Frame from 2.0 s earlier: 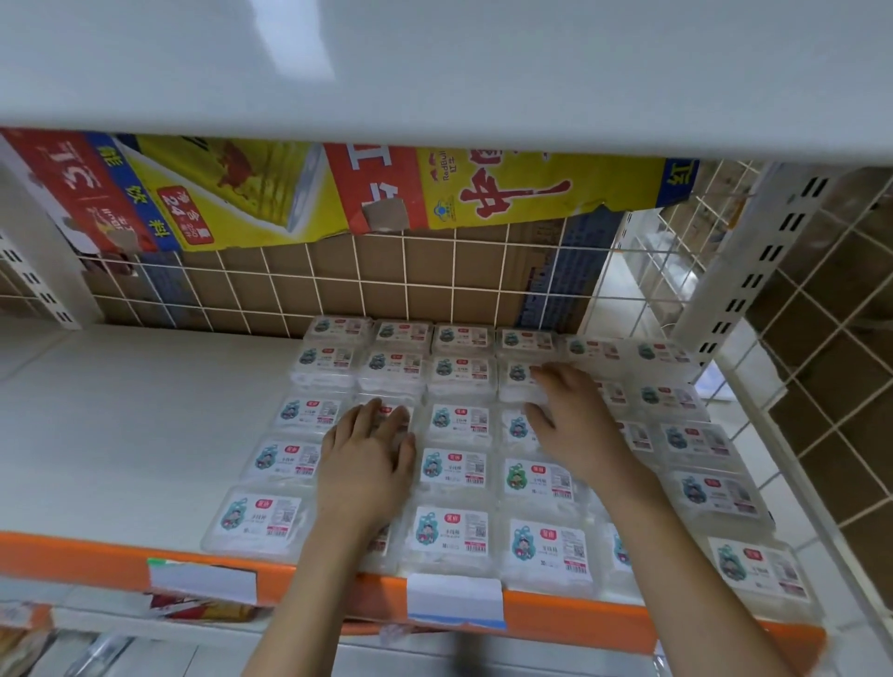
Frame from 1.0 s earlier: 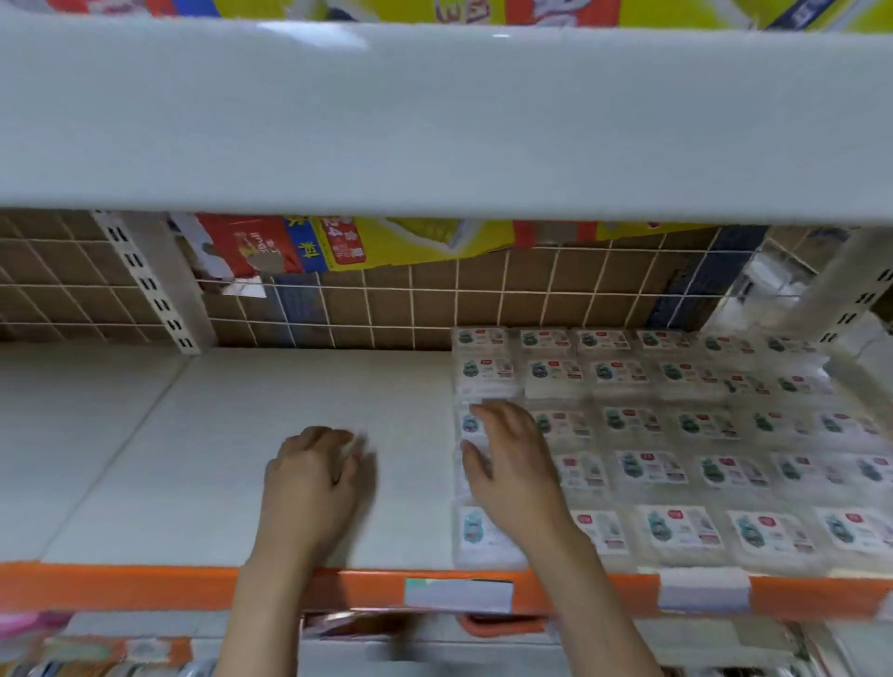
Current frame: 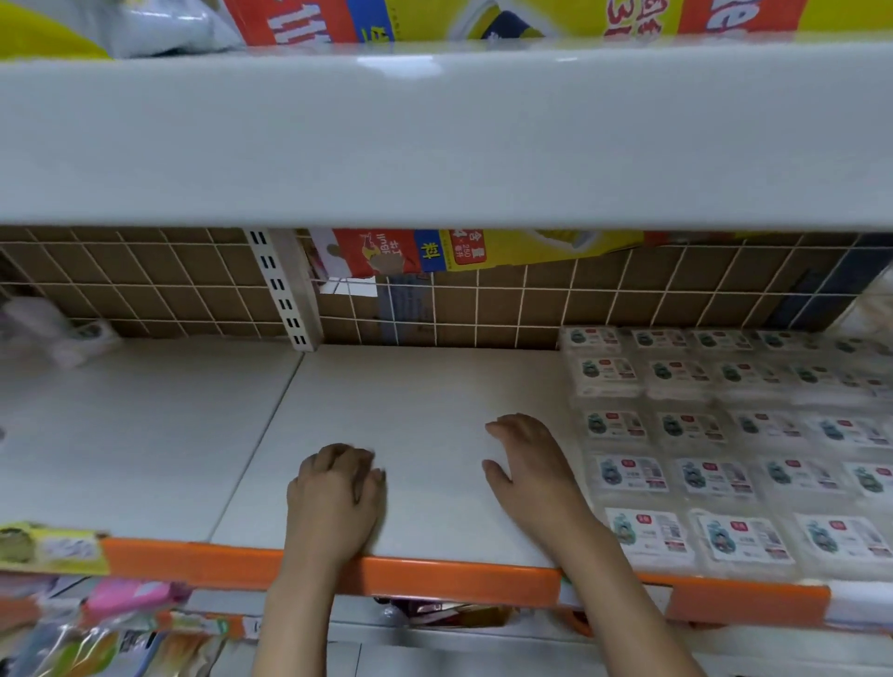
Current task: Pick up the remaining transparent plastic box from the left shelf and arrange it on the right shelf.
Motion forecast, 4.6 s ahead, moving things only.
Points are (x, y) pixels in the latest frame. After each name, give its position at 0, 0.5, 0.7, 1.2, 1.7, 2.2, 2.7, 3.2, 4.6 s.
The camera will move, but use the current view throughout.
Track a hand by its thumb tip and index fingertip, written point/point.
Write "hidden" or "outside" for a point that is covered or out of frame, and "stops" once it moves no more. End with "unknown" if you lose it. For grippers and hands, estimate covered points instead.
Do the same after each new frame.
left hand: (378, 471)/(373, 467) (164, 438)/(176, 430) (148, 437)/(152, 419) (143, 448)/(147, 422) (31, 428)/(57, 421) outside outside outside outside
right hand: (488, 450)/(487, 411) (283, 445)/(295, 415) (255, 453)/(268, 422) (258, 440)/(270, 410) (143, 427)/(168, 406) (45, 445)/(77, 428) (39, 429)/(72, 415) outside outside

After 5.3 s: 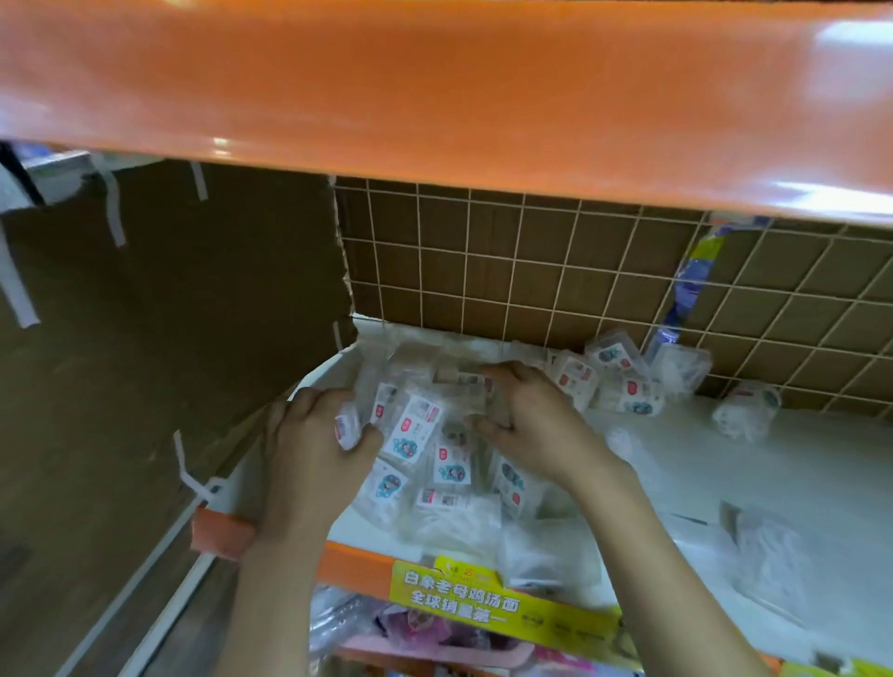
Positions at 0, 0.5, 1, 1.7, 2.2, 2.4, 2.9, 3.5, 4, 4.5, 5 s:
clear plastic floss box: (345, 423) (333, 431) (397, 405) (722, 436) outside outside outside outside outside outside outside
clear plastic floss box: (413, 429) (413, 430) (503, 379) (869, 481) outside outside outside outside outside outside outside
left hand: (372, 422)/(356, 411) (356, 423)/(336, 411) (429, 395)/(389, 388) (724, 474)/(709, 358) outside outside outside outside outside outside outside
right hand: (472, 412)/(476, 358) (413, 436)/(407, 358) (492, 391)/(509, 366) (849, 485)/(861, 446) outside outside outside outside outside outside outside

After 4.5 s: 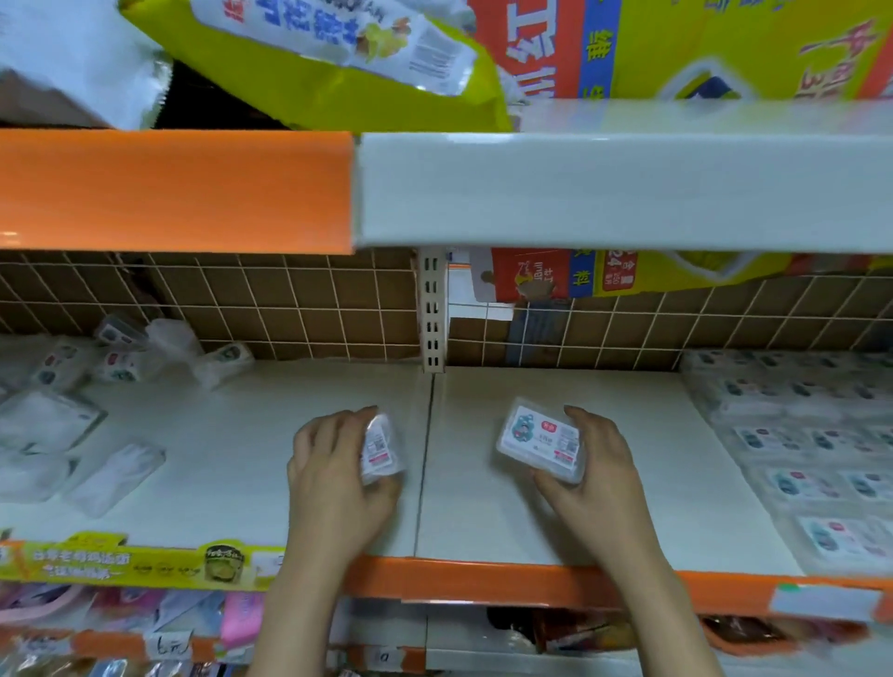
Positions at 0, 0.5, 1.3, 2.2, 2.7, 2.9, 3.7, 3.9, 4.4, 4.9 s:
clear plastic floss box: (377, 448) (639, 485) (706, 447) outside outside outside outside outside outside outside
clear plastic floss box: (541, 440) (795, 452) (876, 467) outside outside outside outside stops
left hand: (385, 473)/(373, 414) (676, 512)/(616, 436) (735, 472)/(683, 413) outside outside outside outside outside outside outside
right hand: (528, 469)/(556, 405) (800, 492)/(820, 428) (881, 511)/outside outside outside outside outside outside outside outside

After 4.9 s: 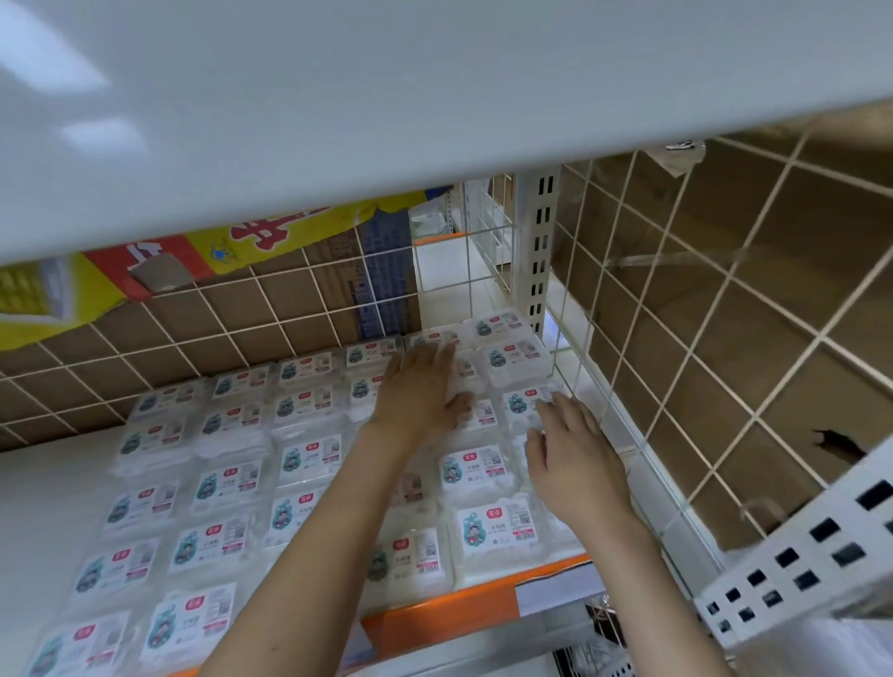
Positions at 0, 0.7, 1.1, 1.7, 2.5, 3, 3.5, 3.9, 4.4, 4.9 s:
left hand: (470, 386)/(453, 336) (212, 509)/(226, 491) outside outside outside outside outside outside outside outside
right hand: (536, 434)/(541, 430) (367, 481)/(373, 447) (106, 567)/(136, 518) (14, 612)/(45, 553) outside outside outside outside outside outside

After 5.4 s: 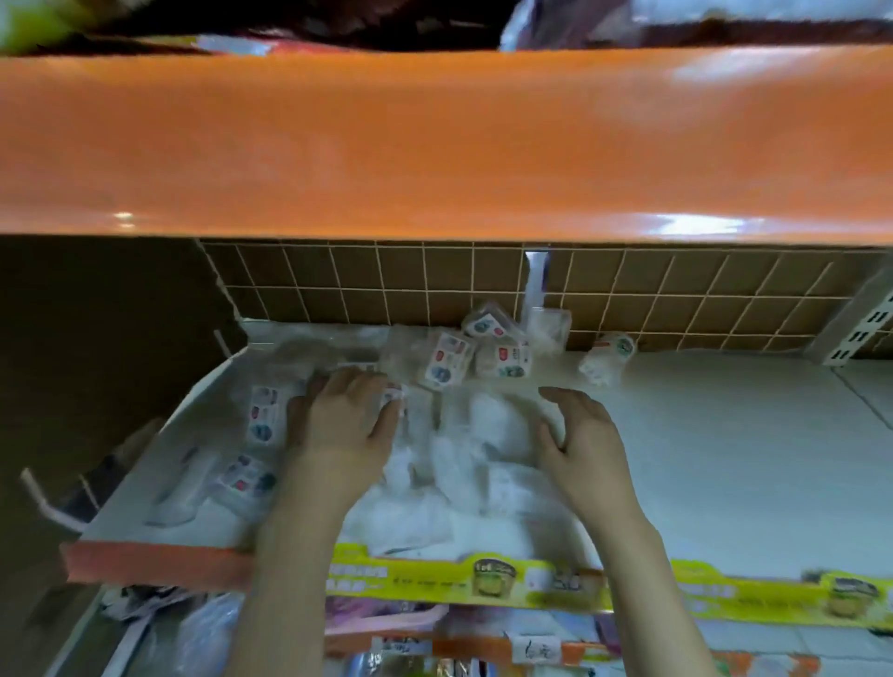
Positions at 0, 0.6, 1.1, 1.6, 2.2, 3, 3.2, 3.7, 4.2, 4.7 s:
clear plastic floss box: hidden hidden hidden (286, 339) (275, 366) (311, 366) (327, 363) (344, 363) (429, 368) (678, 425)
clear plastic floss box: (446, 359) (446, 359) (446, 359) (443, 359) (441, 353) (514, 384) (525, 393) (514, 399) (581, 402) (717, 446)
left hand: (399, 403)/(393, 400) (325, 391)/(317, 371) (329, 363)/(305, 349) (301, 344)/(279, 321) (291, 379)/(260, 342) (327, 360)/(285, 323) (334, 373)/(302, 333) (337, 382)/(327, 329) (455, 396)/(415, 323) (731, 442)/(643, 361)
right hand: (545, 419)/(546, 393) (478, 412)/(483, 381) (472, 393)/(472, 365) (445, 368)/(453, 332) (424, 382)/(444, 346) (498, 389)/(518, 367) (505, 396)/(528, 377) (498, 396)/(524, 381) (566, 402)/(590, 373) (741, 486)/(770, 424)

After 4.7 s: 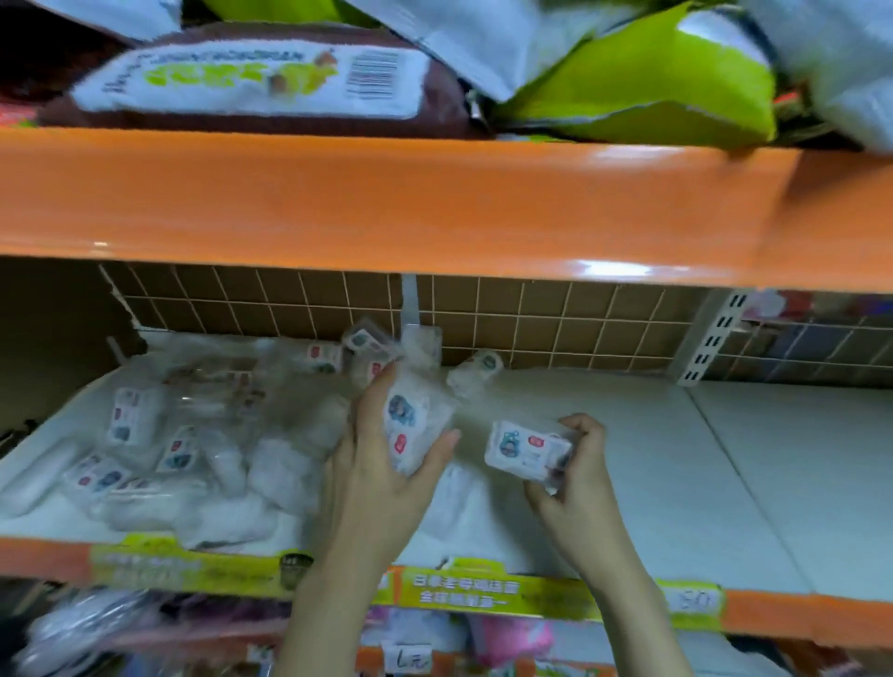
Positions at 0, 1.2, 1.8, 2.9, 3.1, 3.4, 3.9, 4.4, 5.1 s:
clear plastic floss box: (414, 423) (724, 499) (683, 506) outside outside outside outside outside outside
clear plastic floss box: (529, 452) (805, 491) (820, 495) outside outside outside outside outside outside
left hand: (452, 438)/(398, 366) (779, 525)/(687, 419) (756, 499)/(668, 467) outside outside/(890, 438) outside outside outside outside
right hand: (535, 488)/(546, 430) (760, 520)/(813, 472) (786, 525)/(819, 458) outside outside outside outside outside outside

